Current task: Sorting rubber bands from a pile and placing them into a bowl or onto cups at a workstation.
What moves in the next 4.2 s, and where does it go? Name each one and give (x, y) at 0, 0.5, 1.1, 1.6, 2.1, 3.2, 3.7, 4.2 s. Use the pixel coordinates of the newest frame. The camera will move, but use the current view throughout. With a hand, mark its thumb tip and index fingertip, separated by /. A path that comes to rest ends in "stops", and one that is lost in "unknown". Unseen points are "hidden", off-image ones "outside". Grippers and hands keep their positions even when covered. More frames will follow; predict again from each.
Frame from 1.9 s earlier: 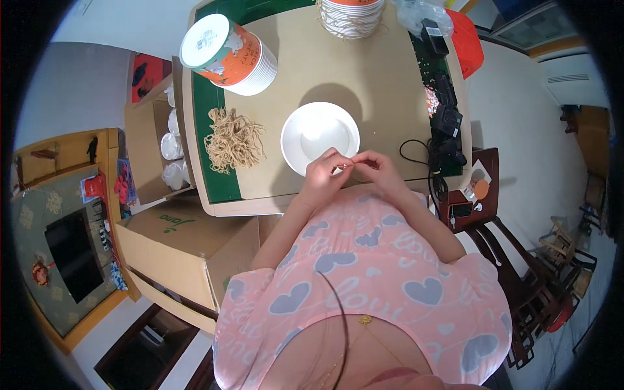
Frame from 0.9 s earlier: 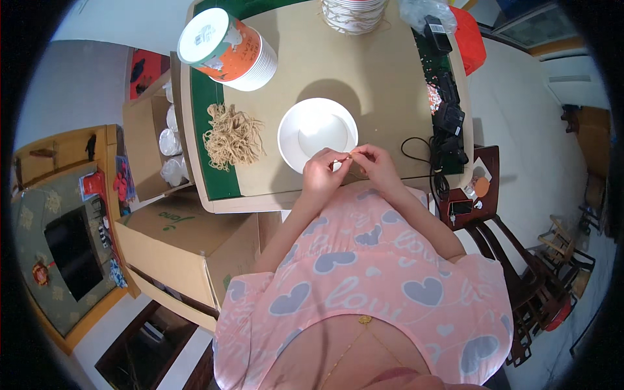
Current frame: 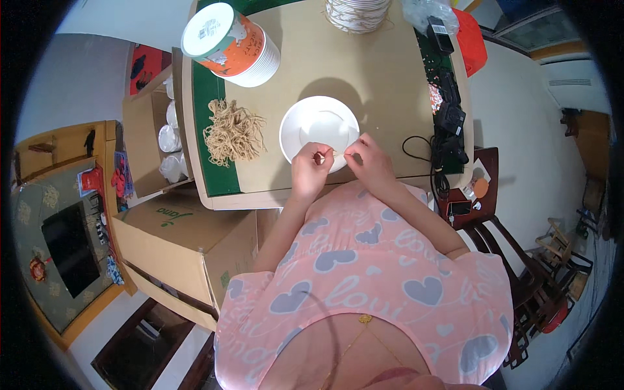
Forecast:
orange paper bucket with white interior: (319, 133) (318, 132) (318, 133) (317, 132) (313, 131) (338, 115) (340, 101) (340, 101)
piece of tan twine: (338, 154) (344, 153) (342, 152) (339, 150) (342, 150) (325, 122) (302, 115) (343, 149)
left hand: (330, 153)/(329, 151) (342, 157)/(341, 151) (334, 153)/(335, 150) (335, 150)/(335, 150) (337, 156)/(334, 156) (305, 146)/(308, 140) (292, 125)/(296, 108) (329, 160)/(331, 154)
right hand: (348, 157)/(352, 155) (350, 155)/(354, 154) (352, 153)/(355, 151) (346, 153)/(350, 150) (349, 151)/(351, 149) (364, 84)/(360, 82) (331, 155)/(327, 157) (393, 117)/(388, 112)

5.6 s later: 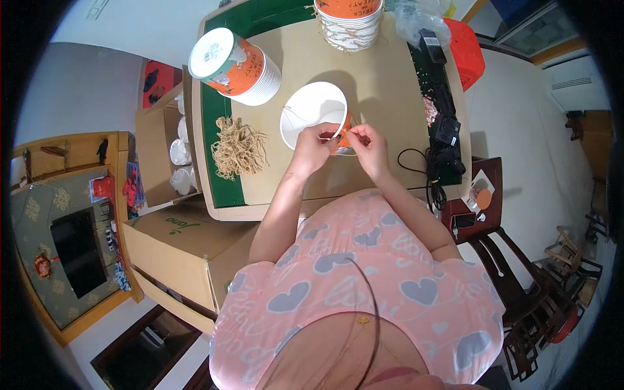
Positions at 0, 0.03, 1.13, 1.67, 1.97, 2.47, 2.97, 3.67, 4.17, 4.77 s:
orange paper bucket with white interior: (317, 117) (317, 117) (322, 119) (323, 127) (322, 128) (322, 128) (321, 129) (319, 128) (321, 115) (312, 135)
piece of tan twine: (327, 136) (327, 137) (337, 145) (357, 148) (357, 138) (361, 136) (363, 138) (356, 135) (346, 127) (348, 146)
left hand: (333, 141)/(341, 129) (333, 141)/(341, 128) (346, 147)/(352, 134) (354, 143)/(354, 143) (353, 140)/(353, 139) (363, 141)/(363, 140) (360, 143)/(360, 142) (353, 138)/(353, 136) (347, 158)/(336, 152) (343, 151)/(342, 151)
right hand: (348, 135)/(349, 134) (348, 135)/(349, 134) (353, 142)/(353, 139) (362, 146)/(362, 145) (366, 138)/(366, 132) (366, 133)/(365, 132) (371, 133)/(369, 129) (365, 133)/(367, 132) (349, 141)/(352, 138) (353, 145)/(354, 142)

